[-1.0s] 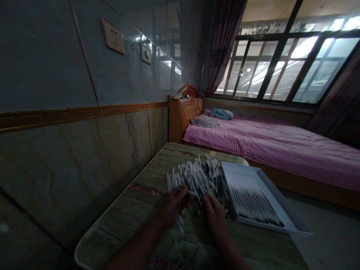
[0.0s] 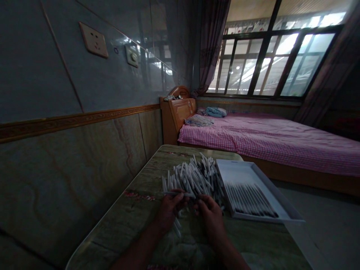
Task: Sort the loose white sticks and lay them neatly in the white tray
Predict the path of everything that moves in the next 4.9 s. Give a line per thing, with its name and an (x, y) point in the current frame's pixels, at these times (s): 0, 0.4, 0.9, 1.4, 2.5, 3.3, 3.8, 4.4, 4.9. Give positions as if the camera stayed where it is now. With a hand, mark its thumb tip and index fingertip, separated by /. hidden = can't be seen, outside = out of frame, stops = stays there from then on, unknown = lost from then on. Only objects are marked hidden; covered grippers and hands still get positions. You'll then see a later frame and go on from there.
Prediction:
white pen-like stick: (180, 194) (181, 193) (169, 188) (174, 189) (180, 195) stops
left hand: (183, 194)/(181, 192) (184, 193)/(182, 191) (176, 187)/(174, 186) (177, 189)/(175, 187) (186, 196)/(184, 194) stops
right hand: (198, 199)/(198, 197) (196, 203)/(195, 199) (155, 268)/(151, 261) (188, 211)/(184, 204) (195, 202)/(196, 200) (195, 202)/(196, 199) (195, 200)/(194, 197) (198, 197)/(198, 195) (195, 198)/(195, 197)

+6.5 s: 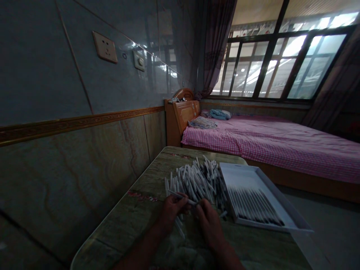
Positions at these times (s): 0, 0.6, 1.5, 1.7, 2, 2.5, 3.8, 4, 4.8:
white pen-like stick: (184, 199) (183, 200) (187, 201) (188, 197) (214, 201) (222, 200) (181, 196) (181, 196) (182, 199)
left hand: (189, 198)/(187, 199) (191, 201)/(188, 202) (193, 202)/(189, 202) (194, 205)/(191, 199) (210, 211)/(213, 211) (215, 206)/(217, 206) (170, 192)/(168, 189) (169, 190)/(166, 189) (170, 197)/(172, 196)
right hand: (198, 205)/(198, 214) (199, 206)/(197, 219) (197, 204)/(194, 218) (200, 201)/(198, 213) (227, 195)/(218, 201) (232, 192)/(223, 198) (197, 205)/(193, 203) stops

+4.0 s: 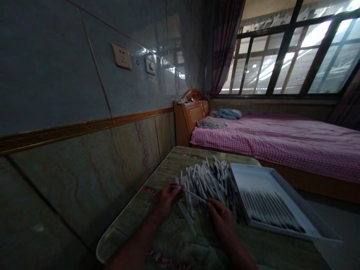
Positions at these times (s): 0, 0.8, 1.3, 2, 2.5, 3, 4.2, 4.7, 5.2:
white pen-like stick: (192, 194) (193, 198) (192, 201) (198, 209) (222, 186) (295, 207) hidden hidden hidden
white pen-like stick: hidden hidden hidden hidden hidden hidden (184, 208) (185, 198) (181, 195)
left hand: (181, 188)/(177, 186) (181, 194)/(183, 193) (181, 199)/(183, 198) (185, 206)/(187, 208) (178, 196)/(176, 181) (178, 194)/(179, 185) (179, 195)/(183, 193) (190, 201)/(190, 200) (187, 196)/(187, 197)
right hand: (208, 203)/(205, 201) (208, 205)/(205, 202) (209, 209)/(203, 203) (210, 210)/(212, 220) (236, 199)/(233, 205) (309, 219)/(306, 222) (214, 203)/(214, 206) (200, 213)/(199, 212) (210, 209)/(209, 210)

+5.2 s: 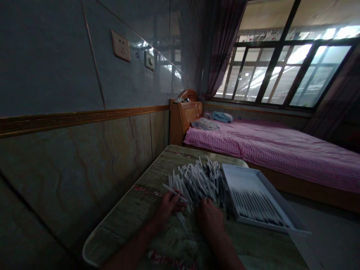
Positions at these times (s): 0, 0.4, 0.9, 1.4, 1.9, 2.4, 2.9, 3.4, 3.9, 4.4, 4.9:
white pen-like stick: (175, 193) (170, 191) (167, 189) (165, 187) (184, 211) (173, 192) (172, 193) (175, 195) stops
left hand: (181, 194)/(180, 195) (171, 187)/(172, 188) (166, 186)/(168, 187) (172, 186)/(172, 189) (186, 203)/(188, 207) (173, 191)/(174, 190) (176, 193)/(175, 191) (182, 196)/(178, 193) stops
right hand: (202, 207)/(201, 207) (199, 205)/(198, 208) (198, 207)/(195, 211) (198, 207)/(195, 209) (187, 219)/(191, 218) (212, 198)/(208, 198) (212, 199)/(209, 200) (192, 203)/(191, 200) stops

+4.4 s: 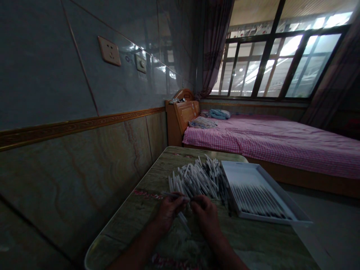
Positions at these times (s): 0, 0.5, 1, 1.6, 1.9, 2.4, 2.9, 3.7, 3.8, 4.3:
white pen-like stick: (177, 197) (177, 196) (176, 197) (176, 197) (178, 199) (178, 198) (179, 198) (178, 199) (178, 199) (194, 194)
left hand: (184, 198)/(181, 195) (184, 197)/(180, 195) (184, 198)/(181, 196) (185, 198)/(182, 198) (187, 202)/(184, 200) (188, 201)/(184, 200) (187, 201)/(184, 200) (189, 203)/(186, 204) (188, 204)/(185, 203) (188, 196)/(187, 192)
right hand: (193, 203)/(192, 201) (193, 202)/(193, 200) (192, 202)/(193, 201) (193, 203)/(192, 205) (194, 204)/(189, 209) (195, 202)/(192, 212) (193, 203)/(192, 212) (192, 202)/(191, 217) (192, 202)/(192, 217) (207, 192)/(205, 204)

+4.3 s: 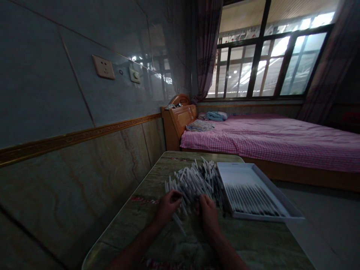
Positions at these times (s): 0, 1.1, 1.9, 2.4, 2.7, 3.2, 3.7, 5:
white pen-like stick: (188, 197) (186, 189) (177, 196) (177, 197) (179, 202) (179, 202) (244, 178) hidden
left hand: (182, 199)/(182, 196) (178, 180)/(176, 177) (165, 187)/(164, 188) (168, 189)/(168, 188) stops
right hand: (200, 193)/(199, 206) (195, 196)/(193, 201) (188, 205)/(184, 204) (188, 208)/(185, 206) (187, 209)/(187, 215) (184, 209)/(189, 217) (246, 186)/(244, 190) (205, 196)/(207, 190)

